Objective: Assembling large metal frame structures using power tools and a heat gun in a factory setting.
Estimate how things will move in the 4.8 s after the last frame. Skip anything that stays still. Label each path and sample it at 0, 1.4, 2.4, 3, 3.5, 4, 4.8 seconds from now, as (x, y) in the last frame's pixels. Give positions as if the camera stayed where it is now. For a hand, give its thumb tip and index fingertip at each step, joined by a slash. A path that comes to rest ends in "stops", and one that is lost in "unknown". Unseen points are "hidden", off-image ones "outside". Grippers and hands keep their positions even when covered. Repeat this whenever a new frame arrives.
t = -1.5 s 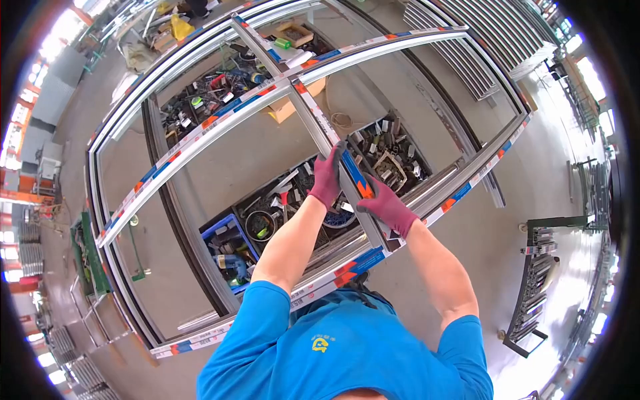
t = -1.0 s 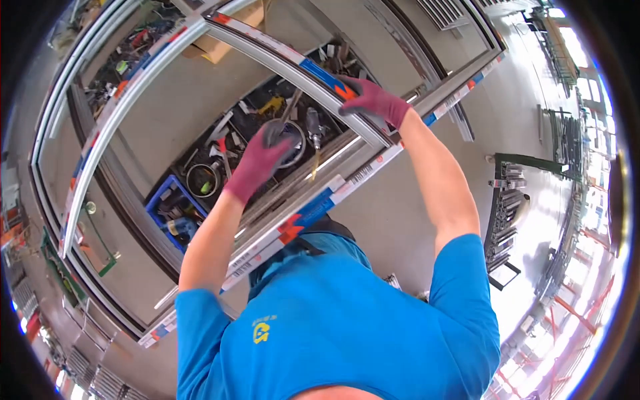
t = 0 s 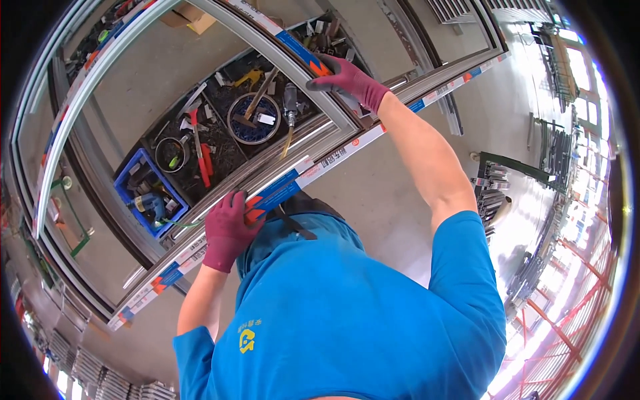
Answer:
short aluminium crossbar with printed tape: (275, 42) (243, 55) (259, 74) stops
pneumatic screwdriver with yellow hose: (290, 101) (290, 101) (290, 101) (288, 128) (287, 152) hidden hidden
left hand: (259, 218)/(243, 195) (262, 219)/(247, 199) (218, 188)/(210, 187) (293, 111)/(296, 109) (282, 174)/(284, 169) (289, 149)/(290, 146) (246, 112)/(242, 109)
right hand: (311, 86)/(307, 63) (271, 96)/(287, 108) (399, 158)/(398, 147) (328, 192)/(319, 186) unknown

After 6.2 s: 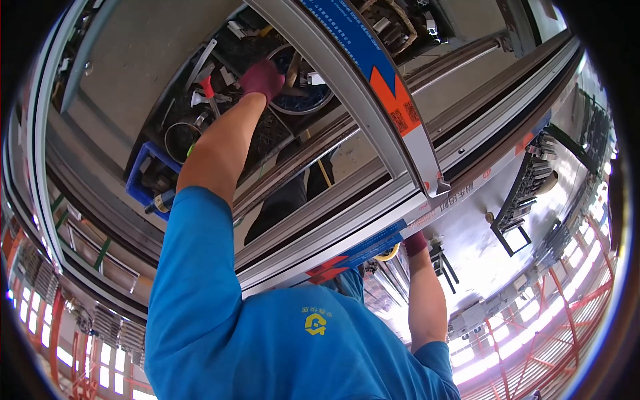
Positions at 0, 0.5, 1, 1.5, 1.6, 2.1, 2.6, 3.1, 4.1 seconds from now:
pneumatic screwdriver with yellow hose: hidden hidden hidden (460, 262) (458, 288) (438, 318) (430, 307) (459, 281) (451, 246)
long blue screw: hidden hidden hidden (310, 207) (379, 249) (417, 291) (407, 277) (448, 202) (445, 215)
left hand: (282, 76)/(275, 71) (279, 81)/(275, 75) (278, 75)/(273, 68) (310, 214)/(318, 192) (374, 259)/(381, 239) (416, 296)/(420, 282) (414, 281)/(412, 266) (429, 247)/(449, 226) (431, 104)/(391, 61)
right hand: (401, 213)/(392, 200) (391, 218)/(394, 209) (395, 209)/(397, 198) (454, 266)/(443, 240) (455, 290)/(444, 256) (431, 316)/(432, 289) (415, 305)/(429, 282) (436, 283)/(450, 257) (433, 256)/(453, 230)

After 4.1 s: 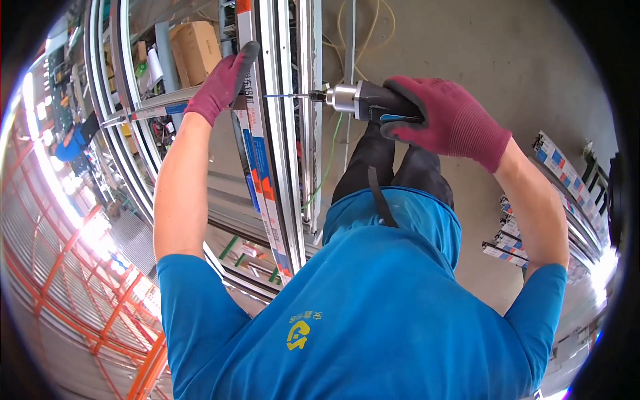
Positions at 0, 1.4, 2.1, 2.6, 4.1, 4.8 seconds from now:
pneumatic screwdriver with yellow hose: (368, 101) (347, 100) (332, 98) (334, 98) (249, 60) (357, 137)
left hand: (248, 56)/(242, 57) (252, 60)/(250, 49) (249, 64)/(254, 44) (254, 50)/(248, 57) (201, 78)/(198, 71) (257, 136)/(253, 123)
right hand: (402, 129)/(395, 83) (381, 126)/(372, 80) (365, 125)/(357, 80) (360, 124)/(357, 84) (288, 74)/(248, 35) (393, 177)/(376, 125)

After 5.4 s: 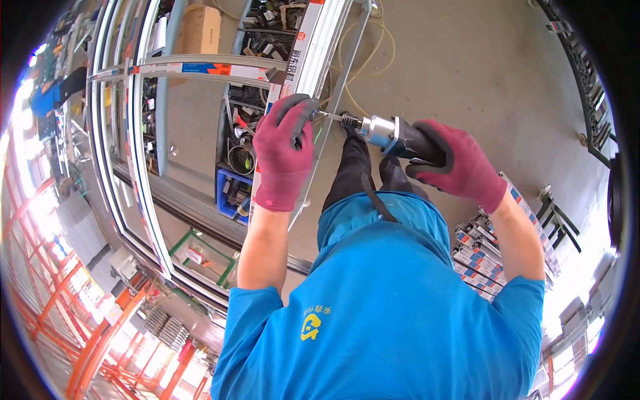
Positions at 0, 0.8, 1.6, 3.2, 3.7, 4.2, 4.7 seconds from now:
pneumatic screwdriver with yellow hose: (395, 137) (384, 116) (377, 106) (384, 108) (220, 73) (281, 44) (429, 118)
long blue screw: (314, 112) (309, 87) (310, 86) hidden hidden hidden hidden
left hand: (306, 123)/(310, 104) (333, 105)/(335, 87) (261, 71)/(267, 73) (261, 73)/(269, 78) (284, 83)/(285, 74) (292, 92)/(290, 79) (264, 145)/(269, 146)
right hand: (421, 175)/(418, 129) (402, 144)/(406, 110) (396, 131)/(398, 99) (396, 131)/(399, 107) (258, 63)/(240, 44) (312, 61)/(302, 32) (441, 148)/(439, 122)

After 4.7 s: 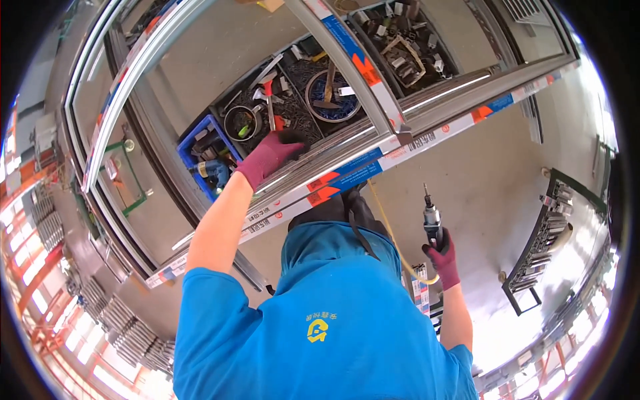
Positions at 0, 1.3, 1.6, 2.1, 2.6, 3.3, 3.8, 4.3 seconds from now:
pneumatic screwdriver with yellow hose: (432, 222) (434, 226) (451, 223) (485, 201) (404, 186) (437, 195) (472, 134) hidden
small dark screw: hidden hidden hidden (216, 112) (253, 141) (333, 162) (360, 13) hidden
left hand: (306, 147)/(306, 149) (242, 131)/(243, 129) (234, 126)/(235, 121) (204, 113)/(201, 110) (225, 138)/(221, 134) (298, 141)/(316, 129) (305, 82)/(319, 70) outside
right hand: (426, 248)/(435, 229) (425, 240)/(435, 228) (443, 248)/(453, 238) (470, 240)/(477, 212) (425, 239)/(421, 185) (454, 232)/(459, 187) (478, 199)/(486, 135) unknown

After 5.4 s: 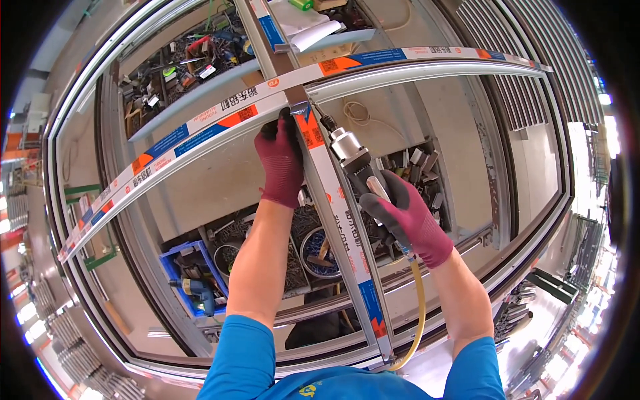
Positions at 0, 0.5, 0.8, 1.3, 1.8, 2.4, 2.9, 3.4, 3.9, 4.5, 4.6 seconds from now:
pneumatic screwdriver with yellow hose: (358, 168) (358, 161) (357, 160) (354, 158) (350, 155) (347, 151) (347, 151) (378, 179) (371, 225) (366, 211) (365, 213)
small dark screw: (310, 100) (310, 94) (309, 93) (308, 93) (306, 89) (305, 89) (302, 89) hidden hidden hidden hidden
left hand: (282, 113)/(290, 113) (281, 115)/(288, 111) (281, 118)/(287, 112) (280, 117)/(284, 111) (279, 116)/(282, 111) (279, 116)/(285, 113) (276, 114)/(280, 110) (264, 159)/(274, 146) (275, 145)/(285, 126) (280, 139)/(283, 119) (287, 139)/(290, 120)
right hand: (365, 198)/(365, 187) (366, 190)/(366, 183) (365, 181)/(365, 183) (363, 179)/(366, 182) (359, 182)/(363, 176) (355, 175)/(359, 174) (355, 177)/(359, 171) (386, 209)/(384, 201) (393, 273)/(386, 231) (379, 261)/(382, 219) (383, 262)/(387, 217)

